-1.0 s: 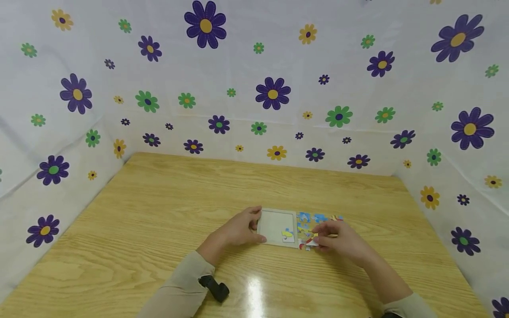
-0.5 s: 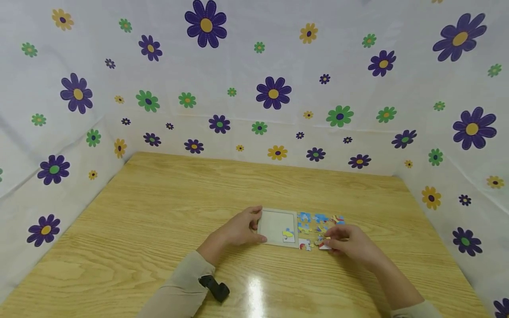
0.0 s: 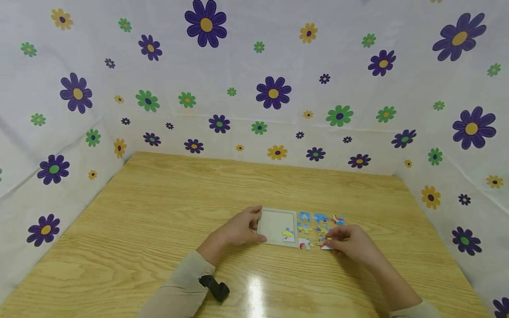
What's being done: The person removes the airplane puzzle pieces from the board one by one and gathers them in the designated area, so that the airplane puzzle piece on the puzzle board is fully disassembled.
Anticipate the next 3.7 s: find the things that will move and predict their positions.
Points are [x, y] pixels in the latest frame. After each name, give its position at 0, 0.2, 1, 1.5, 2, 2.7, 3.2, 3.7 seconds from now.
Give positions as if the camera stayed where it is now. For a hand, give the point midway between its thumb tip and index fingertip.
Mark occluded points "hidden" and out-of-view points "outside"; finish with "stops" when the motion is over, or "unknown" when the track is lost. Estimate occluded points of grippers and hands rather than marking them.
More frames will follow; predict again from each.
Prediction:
yellow, white and blue puzzle piece: [288, 235] [288, 235] [288, 235] [288, 235] [288, 234] [288, 233] [301, 234] [325, 235]
right hand: [325, 238] [324, 239] [297, 232] [287, 234] [287, 233] [287, 231] [299, 230] [324, 232]

